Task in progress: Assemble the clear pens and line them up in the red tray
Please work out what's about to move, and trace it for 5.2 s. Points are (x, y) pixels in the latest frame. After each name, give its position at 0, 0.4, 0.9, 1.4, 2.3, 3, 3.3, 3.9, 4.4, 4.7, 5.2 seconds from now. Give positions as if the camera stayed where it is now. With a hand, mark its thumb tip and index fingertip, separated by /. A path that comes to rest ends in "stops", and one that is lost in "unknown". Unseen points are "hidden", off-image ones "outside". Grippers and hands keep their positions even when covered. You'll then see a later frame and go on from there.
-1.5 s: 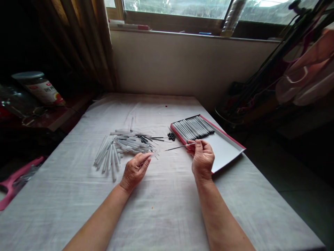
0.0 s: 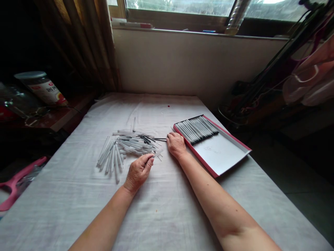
clear pen barrel: (152, 157) (150, 158) (151, 162) (152, 168) (160, 173) (160, 173) (161, 175) (160, 171) stops
small black end plug: hidden hidden (185, 159) (184, 162) (173, 169) (172, 171) (173, 173) (179, 167) stops
bunch of black end plugs: (173, 144) (173, 149) (176, 155) stops
left hand: (152, 160)/(155, 156) (152, 160)/(154, 156) (151, 166)/(153, 161) (151, 172)/(155, 166) (156, 177)/(162, 170) (156, 178)/(161, 171) (157, 178)/(163, 172) (151, 175)/(154, 172) stops
right hand: (167, 139)/(166, 138) (174, 151)/(169, 147) (187, 160)/(182, 157) (183, 163)/(181, 161) (174, 167)/(171, 165) (173, 170)/(170, 172) (172, 169)/(176, 181) (178, 166)/(177, 167) (179, 166)/(178, 169) (179, 166)/(178, 166) (179, 167)/(178, 169)

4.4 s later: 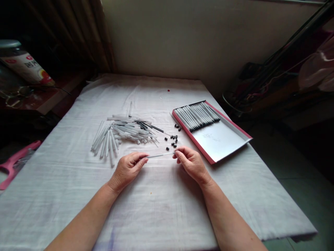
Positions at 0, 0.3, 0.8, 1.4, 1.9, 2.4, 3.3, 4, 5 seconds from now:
clear pen barrel: (156, 156) (156, 156) (156, 157) (157, 156) (157, 155) (158, 154) (165, 155) (171, 151) (175, 153)
left hand: (146, 159)/(148, 158) (146, 159)/(149, 158) (146, 160)/(149, 158) (147, 160)/(149, 158) (146, 159)/(148, 156) (146, 156)/(146, 157) (116, 140)/(115, 134) (139, 145)/(141, 138) (149, 149)/(149, 146)

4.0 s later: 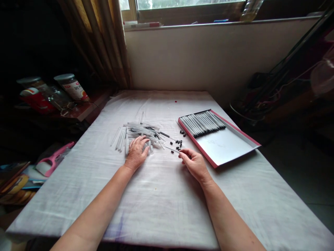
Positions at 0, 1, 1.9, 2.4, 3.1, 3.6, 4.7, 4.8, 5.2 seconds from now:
clear pen barrel: (173, 150) (176, 151) (170, 158) (189, 128) (209, 117) stops
clear pen cap: hidden (154, 147) (160, 160) (181, 125) hidden hidden hidden hidden hidden
left hand: (148, 147)/(149, 141) (155, 149)/(156, 147) (162, 160)/(163, 161) (161, 153)/(159, 146) (162, 155)/(162, 153) (159, 152)/(161, 152) (145, 143)/(148, 147) (145, 143)/(148, 146) (153, 149)/(155, 145)
right hand: (179, 152)/(177, 152) (182, 153)/(179, 154) (175, 161)/(173, 162) (198, 132)/(195, 134) (205, 122)/(204, 123) (182, 127)/(180, 126) (165, 152)/(163, 152) (169, 144)/(167, 145) (174, 138)/(174, 139)

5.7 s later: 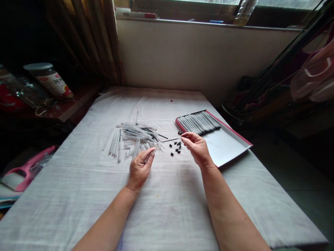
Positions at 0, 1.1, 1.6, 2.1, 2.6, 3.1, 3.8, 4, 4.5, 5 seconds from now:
clear pen barrel: (151, 153) (157, 158) (157, 158) (160, 150) (162, 152) (163, 152) (162, 153) stops
black ink refill: (172, 139) (163, 155) hidden hidden hidden hidden hidden hidden hidden hidden
small black end plug: (172, 154) (172, 154) (172, 154) (172, 154) (177, 150) (179, 148) (179, 148) stops
left hand: (154, 155)/(155, 149) (157, 160)/(158, 156) stops
right hand: (181, 138)/(182, 137) (167, 152)/(162, 150) (163, 155)/(160, 156) (176, 149)/(174, 148) (176, 151)/(172, 149) (179, 146)/(177, 145) (178, 147)/(177, 146) (178, 150)/(176, 147) (178, 148)/(180, 159) (178, 148)/(179, 155)

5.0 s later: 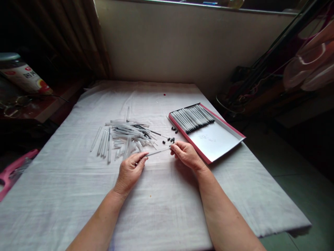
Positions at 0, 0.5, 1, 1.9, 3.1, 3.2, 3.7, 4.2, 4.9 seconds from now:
clear pen barrel: (156, 153) (155, 153) (155, 153) (156, 153) (167, 156) (167, 157) (165, 156) (161, 157) (158, 157)
clear pen cap: hidden hidden hidden hidden hidden (135, 149) (141, 151) (144, 153) (146, 156)
left hand: (146, 158)/(148, 154) (146, 158)/(148, 154) (146, 158)/(149, 154) (146, 158)/(149, 154) (136, 151)/(135, 152) (137, 150)/(136, 150) (142, 150)/(138, 150) (147, 152)/(145, 150) (151, 155)/(149, 154)
right hand: (170, 145)/(172, 152) (171, 146)/(171, 149) (170, 148)/(170, 149) (170, 146)/(173, 152) (173, 154)/(170, 153) (173, 155)/(169, 152) (172, 155)/(168, 154) (168, 156)/(164, 156) (167, 158)/(163, 160)

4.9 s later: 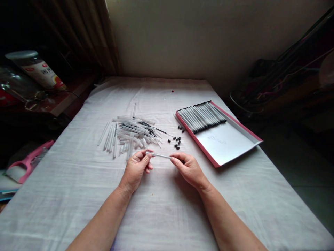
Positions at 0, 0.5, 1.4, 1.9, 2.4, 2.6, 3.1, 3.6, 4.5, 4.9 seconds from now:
clear pen barrel: (162, 156) (189, 129) (211, 111) (214, 110) (218, 112) stops
clear pen cap: (150, 154) (178, 122) hidden hidden hidden hidden hidden hidden hidden hidden
clear pen barrel: hidden hidden hidden hidden hidden hidden (146, 148) (156, 149) (153, 150) (152, 150)
black ink refill: (162, 132) (162, 132) (162, 132) (162, 132) (162, 132) (162, 132) (162, 132) (162, 132) (177, 141) (180, 143)
left hand: (155, 153)/(153, 152) (149, 150)/(147, 143) (153, 151)/(152, 148) (153, 152)/(153, 149) (147, 148)/(148, 147) (139, 144)/(141, 146) (146, 151)/(147, 146) (151, 155)/(154, 150) (149, 155)/(153, 150) (148, 155)/(152, 150)
right hand: (171, 158)/(167, 159) (199, 134)/(196, 132) (205, 116)/(205, 116) (203, 116)/(203, 114) (180, 122)/(177, 121) (158, 134)/(158, 134) (168, 144)/(167, 144) (168, 133)/(168, 133) (178, 146)/(175, 136) (197, 136)/(189, 138)

